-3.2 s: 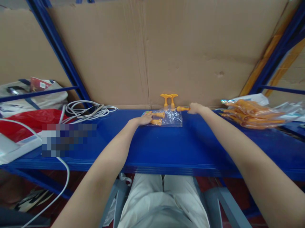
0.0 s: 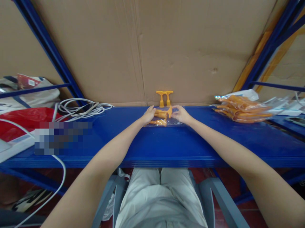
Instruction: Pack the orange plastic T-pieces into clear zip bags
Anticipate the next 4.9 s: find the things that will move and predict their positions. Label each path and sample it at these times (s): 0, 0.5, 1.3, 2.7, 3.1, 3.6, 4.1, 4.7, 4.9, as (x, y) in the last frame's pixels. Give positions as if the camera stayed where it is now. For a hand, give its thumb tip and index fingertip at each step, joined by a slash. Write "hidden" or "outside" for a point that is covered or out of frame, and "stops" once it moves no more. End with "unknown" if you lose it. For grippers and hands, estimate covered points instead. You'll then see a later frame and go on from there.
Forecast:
clear zip bag with colorful edge: (163, 117) (162, 116) (162, 116) (155, 117) (155, 117) (155, 116) stops
orange plastic T-piece: (162, 98) (162, 98) (162, 98) (162, 98) (162, 98) (161, 99) (168, 99) (186, 109) (185, 110)
orange plastic T-piece: (168, 98) (168, 98) (168, 98) (168, 102) (168, 97) (168, 102) (172, 101) (186, 107) (186, 107)
right hand: (170, 116)/(169, 109) (170, 116)/(170, 115) (168, 121)/(166, 119) (162, 98)/(162, 92) (160, 98)/(160, 92) (163, 95)/(163, 93) (171, 96)/(171, 94) (194, 114)/(194, 112) (196, 114)/(193, 113)

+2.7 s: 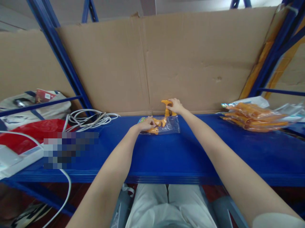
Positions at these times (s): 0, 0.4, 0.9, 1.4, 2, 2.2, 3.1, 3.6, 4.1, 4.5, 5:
clear zip bag with colorful edge: (161, 125) (161, 125) (161, 125) (162, 125) (163, 123) (163, 124) (163, 124) (165, 124) (172, 124) stops
orange plastic T-piece: (167, 108) (167, 108) (167, 108) (174, 107) (192, 117) (191, 118) (188, 118) (184, 125) (178, 124) (173, 125) hidden
orange plastic T-piece: (173, 110) (173, 105) (174, 110) (178, 109) (193, 115) stops
left hand: (156, 125)/(153, 127) (157, 125)/(154, 127) (156, 125)/(155, 128) (157, 125)/(155, 127) (159, 124)/(158, 125) (159, 124)/(159, 125) (150, 120)/(148, 121) (151, 119)/(150, 121) (158, 119)/(159, 119) (156, 118)/(158, 118) (158, 121)/(159, 122)
right hand: (167, 106)/(167, 100) (165, 106)/(165, 101) (168, 104)/(168, 101) (176, 104)/(176, 103) (202, 122)/(200, 120) (203, 122)/(200, 121) (194, 120)/(191, 120) (191, 125)/(188, 125) (183, 125)/(180, 124) (183, 126)/(180, 123) (201, 115)/(199, 110)

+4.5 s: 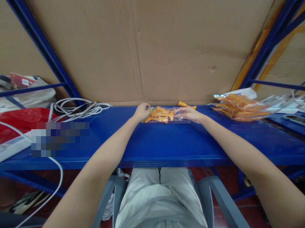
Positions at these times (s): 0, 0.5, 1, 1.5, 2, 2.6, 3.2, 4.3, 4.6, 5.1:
clear zip bag with colorful edge: (165, 115) (166, 115) (159, 112) (159, 112) (162, 112) (167, 112) (168, 112) (168, 113) (167, 114) (165, 114)
orange plastic T-piece: (186, 105) (186, 105) (185, 107) (186, 112) (177, 114) (180, 112) (177, 112) (175, 112) (171, 113) hidden
left hand: (149, 108)/(151, 108) (151, 112)/(152, 113) (144, 110)/(144, 110) (144, 108)/(143, 108) (148, 109)/(148, 108) (153, 109)/(155, 108) (156, 110)/(158, 108) (161, 110)/(163, 109) (161, 108)/(163, 109) (157, 105)/(159, 104)
right hand: (175, 116)/(172, 114) (193, 106)/(192, 101) (191, 108)/(190, 110) (191, 114)/(189, 112) (181, 115)/(181, 116) (179, 113)/(180, 114) (178, 113)/(178, 112) (177, 111)/(178, 110) (173, 113)/(175, 112) (171, 115)/(174, 118)

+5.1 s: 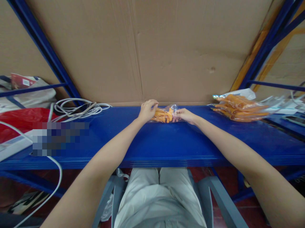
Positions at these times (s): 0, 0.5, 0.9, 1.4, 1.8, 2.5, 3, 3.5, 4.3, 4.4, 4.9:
clear zip bag with colorful edge: (164, 115) (165, 115) (160, 115) (161, 115) (163, 118) (162, 122) (161, 126) stops
left hand: (157, 106)/(159, 105) (154, 108)/(155, 110) (144, 103)/(146, 107) (151, 110)/(153, 112) (155, 108)/(154, 111) (154, 110)/(153, 109) (153, 113)/(151, 112) (152, 116)/(152, 114) (147, 115)/(151, 117) (147, 115)/(151, 116) (150, 114)/(156, 115)
right hand: (170, 116)/(173, 118) (174, 103)/(175, 116) (168, 117)/(170, 118) (170, 115)/(173, 117) (181, 106)/(184, 108) (176, 114)/(177, 111) (176, 115)/(176, 112) (174, 115)/(173, 114) (174, 114)/(175, 119) (172, 113)/(177, 119) (168, 115)/(173, 115)

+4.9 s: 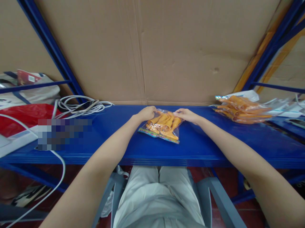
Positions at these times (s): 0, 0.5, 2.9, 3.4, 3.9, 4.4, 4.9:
clear zip bag with colorful edge: (162, 125) (166, 126) (235, 97) (244, 97) stops
left hand: (152, 113)/(158, 114) (163, 112)/(168, 107) (160, 112)/(159, 110) (160, 112)/(159, 110) (117, 108)/(105, 101) (113, 104)/(103, 98) (134, 112)/(134, 110)
right hand: (170, 114)/(174, 115) (169, 116)/(169, 117) (240, 91)/(253, 95) (215, 94)/(224, 90) (189, 112)/(186, 111) stops

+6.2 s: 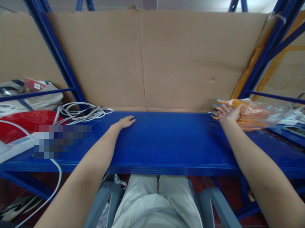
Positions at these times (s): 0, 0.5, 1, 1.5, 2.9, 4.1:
zip bag of orange T-pieces: (245, 113) (245, 113) (247, 113) (245, 114) (171, 116) (178, 105)
left hand: (134, 119)/(134, 116) (135, 119)/(134, 116) (135, 119)/(134, 116) (135, 119)/(134, 116) (147, 121)/(149, 114) (171, 107)/(169, 111)
right hand: (242, 107)/(227, 103) (243, 108)/(228, 101) (253, 103)/(235, 106) (233, 100)/(219, 104) (170, 127)/(163, 121) (187, 96)/(191, 98)

